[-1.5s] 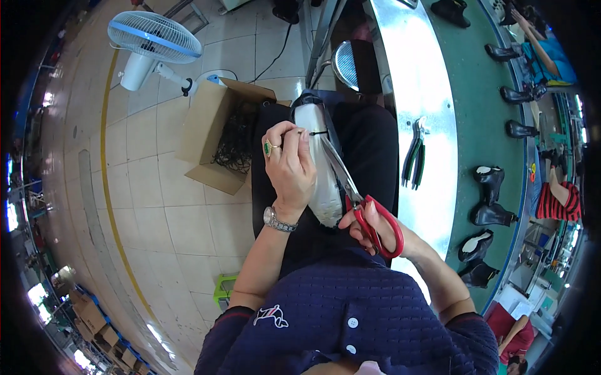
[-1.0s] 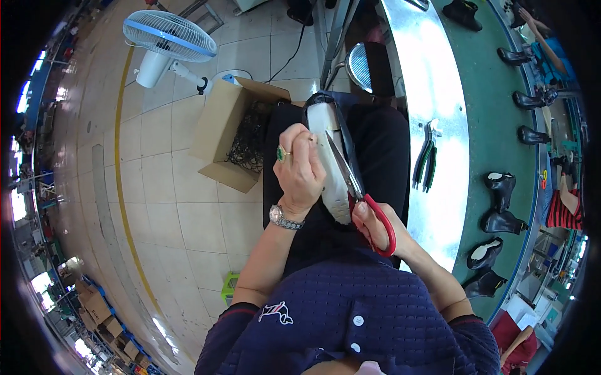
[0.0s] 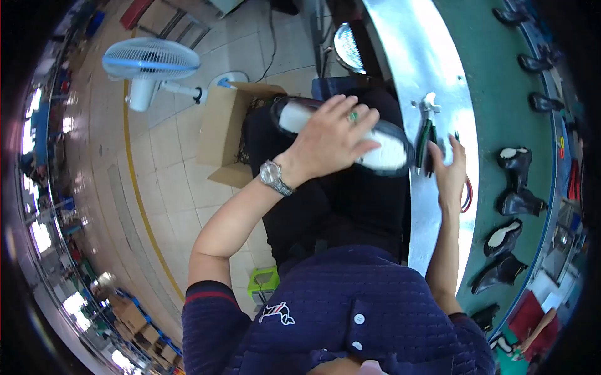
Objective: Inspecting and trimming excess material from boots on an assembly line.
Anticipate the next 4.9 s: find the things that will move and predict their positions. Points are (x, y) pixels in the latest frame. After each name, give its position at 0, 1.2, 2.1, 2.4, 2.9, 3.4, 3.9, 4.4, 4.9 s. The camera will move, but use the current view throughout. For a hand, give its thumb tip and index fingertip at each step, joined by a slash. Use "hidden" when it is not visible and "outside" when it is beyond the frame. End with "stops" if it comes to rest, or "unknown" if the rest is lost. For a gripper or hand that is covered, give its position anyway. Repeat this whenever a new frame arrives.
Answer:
black boot with white insole: (343, 137) (342, 101) (343, 102) (343, 105) (348, 105) (346, 106) (347, 104) (351, 96) (351, 98)
lasting pliers with green-black handles: (427, 131) (387, 114) (394, 84) (394, 78) (405, 86) (394, 80) (387, 79) (367, 107) (360, 98)
left hand: (373, 147)/(376, 113) (357, 127)/(350, 74) (363, 120)/(357, 84) (364, 120)/(358, 85) (367, 121)/(359, 85) (368, 118)/(358, 88) (342, 117)/(340, 88) (343, 119)/(345, 98) (328, 132)/(316, 93)
right hand: (433, 147)/(451, 139) (386, 128)/(382, 93) (397, 96)/(392, 57) (397, 99)/(389, 60) (402, 94)/(403, 59) (392, 104)/(388, 57) (385, 102)/(381, 50) (379, 120)/(363, 73) (361, 119)/(350, 67)

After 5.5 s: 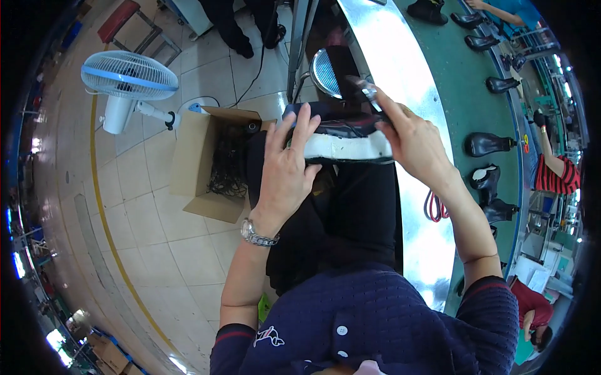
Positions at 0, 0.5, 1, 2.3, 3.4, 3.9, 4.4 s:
black boot with white insole: (338, 139) (295, 184) (311, 186) (316, 187) (312, 188) (320, 184) (319, 185)
lasting pliers with green-black handles: (380, 111) (342, 196) (324, 213) (318, 153) (335, 191) (339, 215) (319, 189)
left hand: (318, 169)/(308, 110) (274, 189)/(271, 189) (300, 219)/(295, 218) (307, 182)/(297, 152) (284, 199)/(295, 163) (294, 199)/(299, 168) (312, 203)/(298, 169)
right hand: (382, 131)/(377, 96) (348, 216)/(334, 180) (359, 220)/(311, 195) (335, 168)/(291, 147) (358, 195)/(312, 184) (369, 204)/(313, 212) (337, 197)/(295, 168)

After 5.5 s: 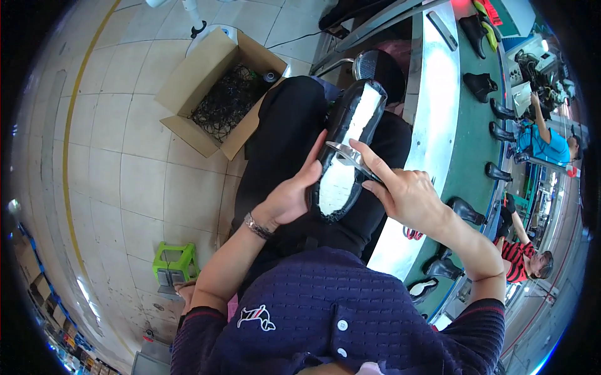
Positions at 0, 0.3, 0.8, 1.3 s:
lasting pliers with green-black handles: (364, 167) (352, 209) (330, 225) (354, 176)
left hand: (322, 169)/(324, 134) (343, 200)/(324, 134) (339, 216)/(322, 133) (335, 212)/(319, 141)
right hand: (370, 187)/(355, 141) (370, 199)/(335, 169) (357, 222)/(310, 215) (363, 191)/(340, 148)

